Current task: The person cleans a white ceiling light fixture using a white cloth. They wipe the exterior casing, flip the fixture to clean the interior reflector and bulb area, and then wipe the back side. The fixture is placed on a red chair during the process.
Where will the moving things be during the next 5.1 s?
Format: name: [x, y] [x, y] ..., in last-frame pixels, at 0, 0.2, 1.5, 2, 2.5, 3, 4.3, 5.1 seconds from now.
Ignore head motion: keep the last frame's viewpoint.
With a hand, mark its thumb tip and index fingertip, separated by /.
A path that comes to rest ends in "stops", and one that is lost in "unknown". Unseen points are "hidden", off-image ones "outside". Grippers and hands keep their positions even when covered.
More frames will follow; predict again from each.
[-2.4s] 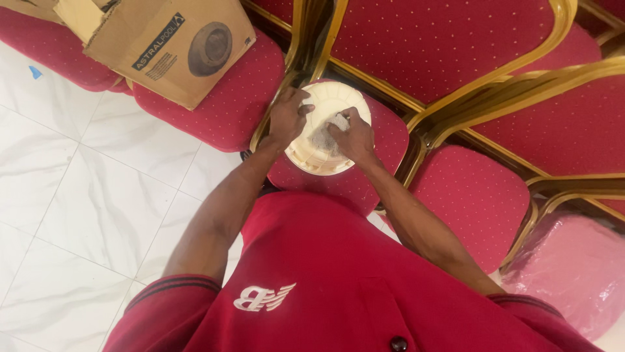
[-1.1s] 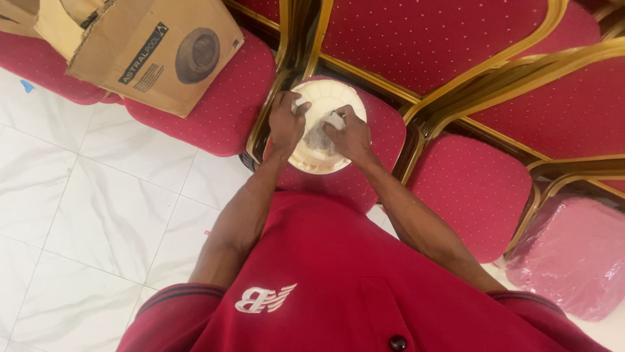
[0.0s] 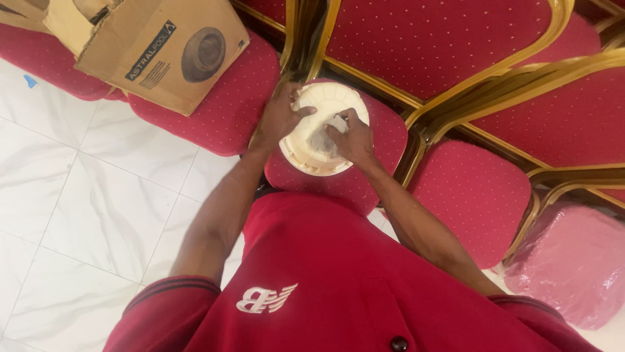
round white light fixture: [323, 128] [325, 128] [323, 127] [324, 125] [327, 117] [345, 117] [366, 138] [340, 162]
grayish white cloth: [327, 135] [327, 135] [328, 134] [331, 132] [344, 120] [343, 95] [369, 117] [365, 131]
black rubber O-ring: hidden hidden hidden hidden hidden hidden [374, 102] [346, 136]
left hand: [312, 109]/[301, 91] [314, 107]/[301, 97] [314, 105]/[302, 95] [312, 109]/[303, 98] [301, 81]/[301, 84] [330, 86]/[314, 78] [360, 122]/[350, 96] [332, 179]/[312, 136]
right hand: [326, 127]/[341, 115] [327, 127]/[342, 115] [327, 127]/[342, 115] [326, 126]/[342, 114] [350, 114]/[356, 109] [347, 112]/[343, 94] [369, 138]/[368, 117] [359, 150]/[360, 131]

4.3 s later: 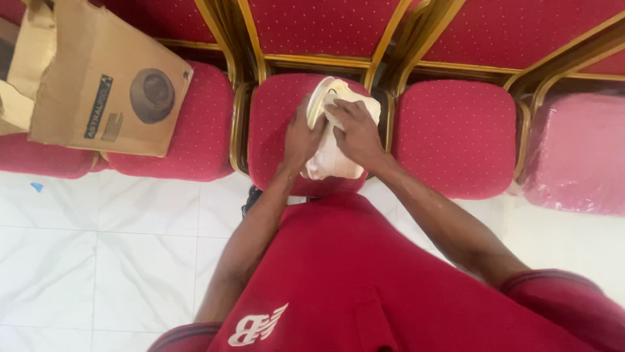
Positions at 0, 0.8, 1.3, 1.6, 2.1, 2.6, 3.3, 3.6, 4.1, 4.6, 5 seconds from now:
round white light fixture: [338, 129] [323, 161] [314, 173] [317, 179] [308, 169] [291, 165] [286, 159] [284, 160] [297, 149] [306, 160] [315, 161]
grayish white cloth: [332, 110] [334, 126] [328, 138] [324, 158] [324, 129] [317, 133] [305, 146] stops
small white screw cap: hidden hidden hidden hidden [323, 206] [280, 181] hidden hidden hidden hidden hidden
black rubber O-ring: [332, 93] [318, 135] [310, 160] [308, 170] [295, 150] [278, 158] [256, 169] [247, 173] hidden hidden hidden
left hand: [326, 117]/[308, 96] [320, 181]/[288, 147] [305, 185]/[276, 157] [307, 166]/[284, 147] [297, 154]/[294, 152] [243, 126]/[248, 128] [235, 169]/[241, 169] [235, 170]/[241, 168] [271, 167]/[273, 167] [273, 161]/[275, 159] [280, 160]/[281, 155]
right hand: [340, 128]/[332, 110] [337, 142]/[330, 125] [334, 148]/[326, 133] [332, 170]/[321, 154] [329, 132]/[323, 116] [321, 148]/[317, 128] [265, 183]/[272, 172] [269, 182]/[271, 176] [266, 168]/[283, 153] [269, 165]/[289, 156] [274, 170]/[297, 158]

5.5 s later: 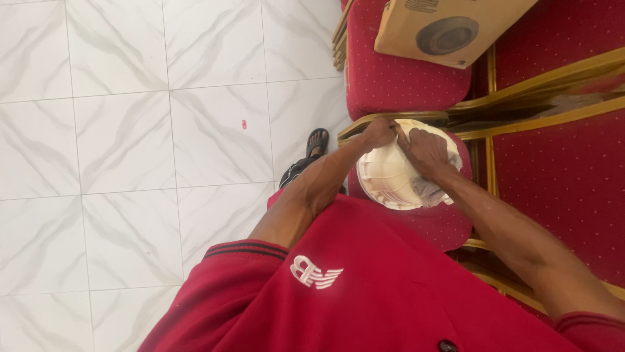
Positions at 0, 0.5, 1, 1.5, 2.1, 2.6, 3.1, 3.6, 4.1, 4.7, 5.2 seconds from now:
round white light fixture: [407, 164] [413, 150] [416, 143] [414, 144] [417, 148] [413, 146] [413, 147] [415, 146] stops
left hand: [396, 128]/[401, 128] [387, 116]/[391, 113] [382, 112]/[385, 113] [384, 109]/[387, 111] [378, 102]/[385, 108] [379, 102]/[386, 107] [380, 101]/[386, 106] stops
right hand: [398, 132]/[416, 146] [410, 133]/[417, 118] [405, 127]/[411, 119] [402, 128]/[411, 115] [404, 130]/[411, 117] [401, 131]/[406, 121] [404, 137]/[404, 127] [407, 135]/[402, 118] [410, 134]/[410, 121] [414, 132]/[404, 114] [409, 132]/[404, 118]

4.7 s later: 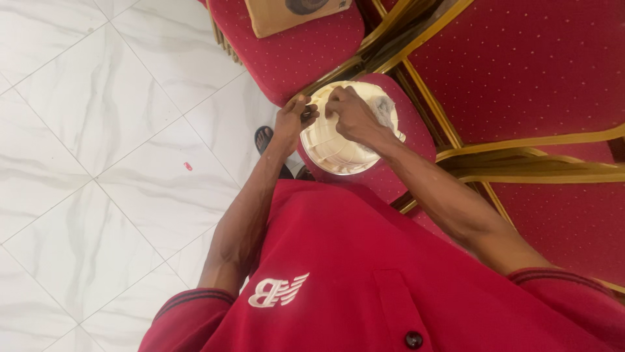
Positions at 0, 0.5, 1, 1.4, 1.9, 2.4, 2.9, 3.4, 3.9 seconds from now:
small white screw cap: hidden hidden [339, 104] [337, 107] [350, 100] [360, 95] [360, 99] [343, 93] [339, 101]
black rubber O-ring: [307, 112] [307, 112] [308, 108] [327, 107] hidden hidden hidden hidden hidden
left hand: [301, 97]/[311, 99] [302, 96]/[311, 99] [301, 95]/[311, 95] [319, 94]/[330, 87] [341, 101]/[346, 86] [351, 106]/[351, 85] [353, 106]/[350, 94] [334, 93]/[336, 88] [322, 102]/[331, 98]
right hand: [342, 117]/[325, 104] [338, 119]/[327, 107] [343, 114]/[341, 95] [337, 116]/[339, 100] [342, 108]/[352, 91] [360, 103]/[365, 86] [360, 103]/[369, 92] [350, 91]/[350, 86] [345, 100]/[345, 97]

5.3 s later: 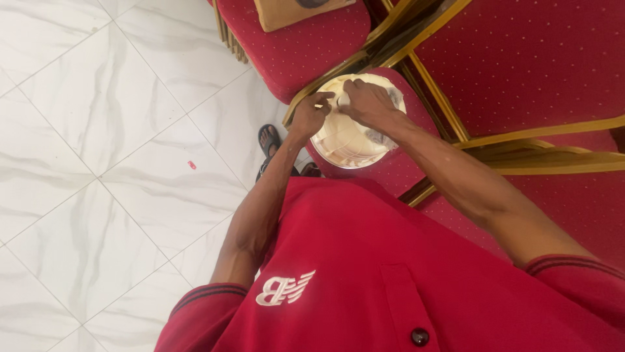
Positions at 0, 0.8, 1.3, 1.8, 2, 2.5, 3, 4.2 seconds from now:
right hand: [343, 109]/[347, 91] [345, 105]/[357, 97] [348, 109]/[357, 88] [349, 109]/[356, 94] [347, 106]/[355, 93] [347, 103]/[357, 86] [346, 105]/[359, 99] [345, 111]/[357, 102]

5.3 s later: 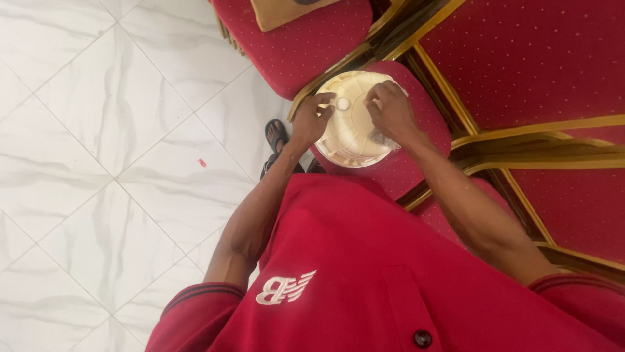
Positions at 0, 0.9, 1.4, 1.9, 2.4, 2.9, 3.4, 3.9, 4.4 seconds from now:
round white light fixture: [357, 118] [350, 122] [373, 115] [383, 112] [384, 109] [389, 107] stops
grayish white cloth: [384, 134] [384, 134] [384, 134] [384, 134] [384, 134] [384, 134] [457, 119] [464, 120] outside
small white screw cap: [342, 104] [334, 103] [383, 98] [411, 94] [412, 94] [413, 95] [408, 93] [409, 93] [410, 87]
left hand: [331, 109]/[332, 96] [318, 110]/[314, 103] [357, 116]/[321, 83] [366, 113]/[339, 80] [370, 113]/[346, 82] [371, 114]/[345, 81] [368, 112]/[342, 83] [369, 112]/[345, 79] [372, 107]/[345, 77]
right hand: [364, 105]/[369, 106] [335, 115]/[340, 100] [390, 111]/[394, 105] [414, 96]/[418, 101] [416, 93]/[418, 105] [449, 106]/[453, 96] [436, 127]/[445, 118] [444, 125]/[444, 119] [526, 124]/[535, 106]

